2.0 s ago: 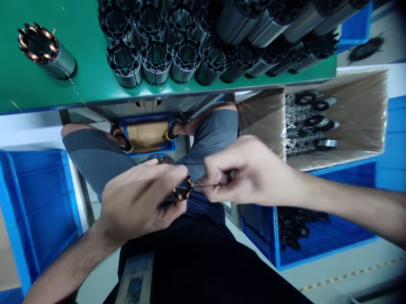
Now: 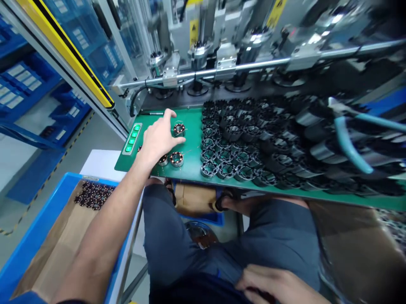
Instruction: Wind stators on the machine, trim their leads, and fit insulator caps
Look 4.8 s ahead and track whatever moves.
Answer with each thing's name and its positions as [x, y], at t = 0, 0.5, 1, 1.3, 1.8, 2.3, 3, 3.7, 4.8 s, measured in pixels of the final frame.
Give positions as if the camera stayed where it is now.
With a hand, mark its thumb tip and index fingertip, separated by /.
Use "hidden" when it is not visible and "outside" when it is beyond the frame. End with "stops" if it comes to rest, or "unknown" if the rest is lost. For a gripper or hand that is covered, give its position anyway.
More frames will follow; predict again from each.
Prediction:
copper-wound stator: [179, 129] [262, 230] [270, 222] [268, 228] [252, 242] [254, 238] [238, 236] [225, 234] [239, 261]
left hand: [179, 139]/[174, 120] [243, 230]/[281, 211] unknown

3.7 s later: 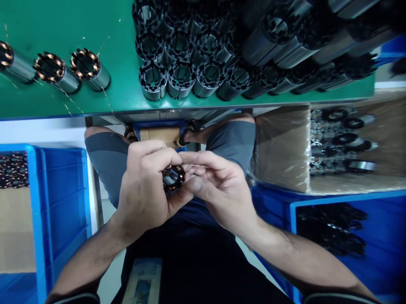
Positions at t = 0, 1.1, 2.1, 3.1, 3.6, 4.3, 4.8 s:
copper-wound stator: [173, 177] [190, 196] [186, 190] hidden hidden [134, 174] [139, 178]
blue-handled wire cutters: hidden hidden hidden hidden outside [180, 181] [179, 181]
left hand: [200, 178]/[181, 168] [197, 208]/[207, 192] [194, 191]/[198, 181] unknown

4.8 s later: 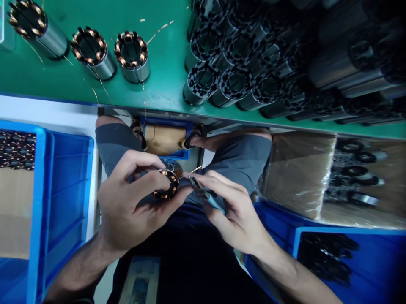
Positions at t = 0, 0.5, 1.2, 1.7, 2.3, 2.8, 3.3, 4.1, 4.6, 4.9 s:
copper-wound stator: [38, 30] [38, 30] [38, 30] [38, 30] [38, 30] [38, 30] [38, 30] [144, 177] [176, 189] [173, 191]
copper-wound stator: [164, 185] [165, 189] [167, 166] [179, 167] [9, 195] [61, 185] outside hidden hidden hidden
blue-handled wire cutters: [204, 193] [203, 195] [191, 177] [197, 178] hidden hidden [166, 193] [211, 189] [217, 196] [212, 198]
left hand: [186, 182]/[169, 191] [187, 187]/[168, 195] [170, 165]/[170, 168] [181, 168]/[180, 172] [19, 197]/[27, 194] [67, 190]/[71, 186] [1, 167]/outside [169, 185]/[151, 188] [199, 190]/[184, 196] [199, 189]/[181, 196]
right hand: [204, 206]/[179, 179] [203, 205]/[177, 181] [190, 182]/[181, 158] [191, 182]/[190, 157] unknown

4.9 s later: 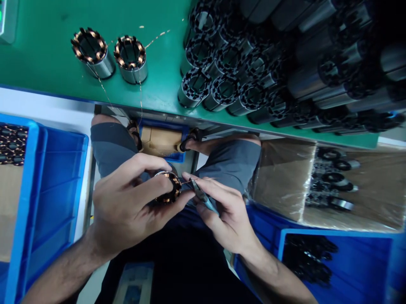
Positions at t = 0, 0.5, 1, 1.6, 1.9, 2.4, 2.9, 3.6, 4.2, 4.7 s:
copper-wound stator: [93, 53] [93, 53] [93, 53] [93, 53] [93, 53] [93, 53] [93, 53] [157, 179] [163, 189] [151, 172]
copper-wound stator: [165, 187] [165, 163] [174, 165] [148, 160] outside [50, 196] hidden hidden hidden hidden
blue-handled wire cutters: [202, 195] [192, 182] [192, 181] [179, 178] [180, 174] [173, 179] [165, 184] [200, 193] [203, 199] [195, 177]
left hand: [190, 186]/[172, 193] [174, 170]/[166, 171] [190, 177]/[181, 168] [154, 158]/[148, 163] outside [53, 201]/[51, 197] [5, 141]/outside [173, 184]/[166, 187] [186, 188]/[166, 196] [167, 179]/[156, 179]
right hand: [197, 203]/[179, 176] [186, 190]/[180, 160] [179, 188]/[182, 161] [172, 188]/[162, 167] [171, 184]/[173, 169] unknown

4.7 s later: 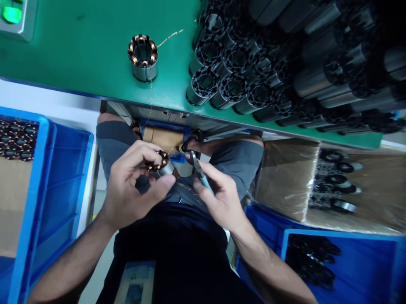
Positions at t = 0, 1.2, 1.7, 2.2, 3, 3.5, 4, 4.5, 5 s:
copper-wound stator: [160, 165] [119, 151] [26, 190] outside hidden hidden hidden hidden hidden
copper-wound stator: [143, 57] [143, 57] [143, 57] [143, 57] [170, 163] [170, 177] [156, 168] [171, 161] [177, 162]
blue-handled wire cutters: [200, 173] [191, 172] hidden hidden [203, 183] [204, 189] [197, 173] [191, 178] [196, 177]
left hand: [175, 173]/[163, 174] [124, 153]/[120, 155] [39, 188]/[35, 191] [16, 169]/outside [187, 168]/[176, 171] [188, 179]/[172, 182] [178, 171]/[162, 175] [181, 166]/[173, 166] [187, 166]/[179, 164]
right hand: [193, 182]/[180, 159] [179, 182]/[175, 158] unknown

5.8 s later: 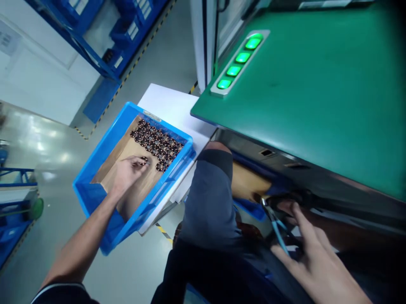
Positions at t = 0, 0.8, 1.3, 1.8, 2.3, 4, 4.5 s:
blue-handled wire cutters: [275, 220] [255, 176] [259, 60] [259, 60] [259, 60] hidden hidden
left hand: [151, 165]/[145, 164] [127, 133]/[133, 138] [130, 210]/[144, 195] outside unknown
right hand: [273, 237]/[291, 204] [245, 195]/[239, 150] [224, 116]/[233, 86] unknown

